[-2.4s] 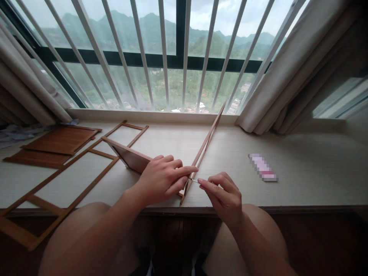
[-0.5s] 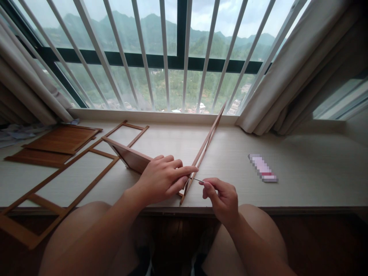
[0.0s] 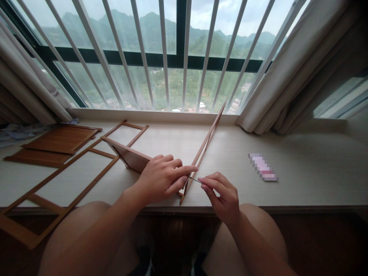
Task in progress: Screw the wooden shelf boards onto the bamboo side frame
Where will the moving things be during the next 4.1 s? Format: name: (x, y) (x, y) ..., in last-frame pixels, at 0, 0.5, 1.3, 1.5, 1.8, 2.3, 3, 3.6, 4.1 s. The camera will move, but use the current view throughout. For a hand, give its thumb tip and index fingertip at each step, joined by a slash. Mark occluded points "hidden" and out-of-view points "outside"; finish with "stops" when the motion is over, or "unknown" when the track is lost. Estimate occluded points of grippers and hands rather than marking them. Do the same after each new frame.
left hand: (187, 178)/(197, 170) (187, 179)/(197, 170) (187, 178)/(197, 170) (187, 178)/(197, 170) (187, 178)/(197, 170) (187, 178)/(197, 170) (187, 178)/(197, 170) (188, 186)/(198, 170) (188, 185)/(197, 170)

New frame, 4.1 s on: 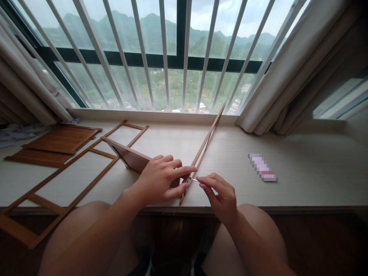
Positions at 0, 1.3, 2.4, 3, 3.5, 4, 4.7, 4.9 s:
left hand: (188, 185)/(197, 170) (187, 178)/(197, 169) stops

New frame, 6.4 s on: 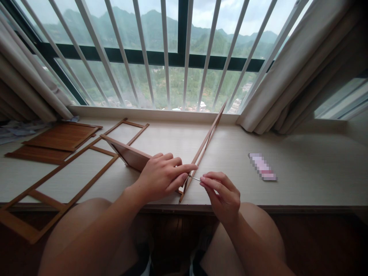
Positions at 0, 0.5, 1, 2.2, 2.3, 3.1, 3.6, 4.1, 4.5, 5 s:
right hand: (205, 185)/(201, 180) (205, 184)/(201, 180) (204, 182)/(201, 179) (202, 184)/(200, 179) (202, 184)/(200, 179) (205, 187)/(199, 182) (204, 186)/(198, 181) (201, 186)/(195, 177) (202, 184)/(197, 187) (204, 186)/(200, 188)

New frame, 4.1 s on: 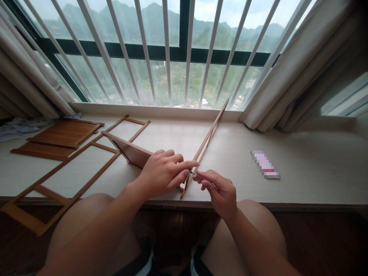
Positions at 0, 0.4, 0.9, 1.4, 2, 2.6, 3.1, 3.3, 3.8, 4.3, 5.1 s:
right hand: (203, 182)/(197, 174) (204, 180)/(199, 183) (205, 183)/(201, 184) (208, 184)/(206, 181) (208, 183)/(206, 189) (210, 187)/(209, 177) (206, 189)/(203, 180) (207, 187)/(203, 177) (208, 186)/(203, 177) (208, 185)/(202, 177) (208, 179)/(202, 179)

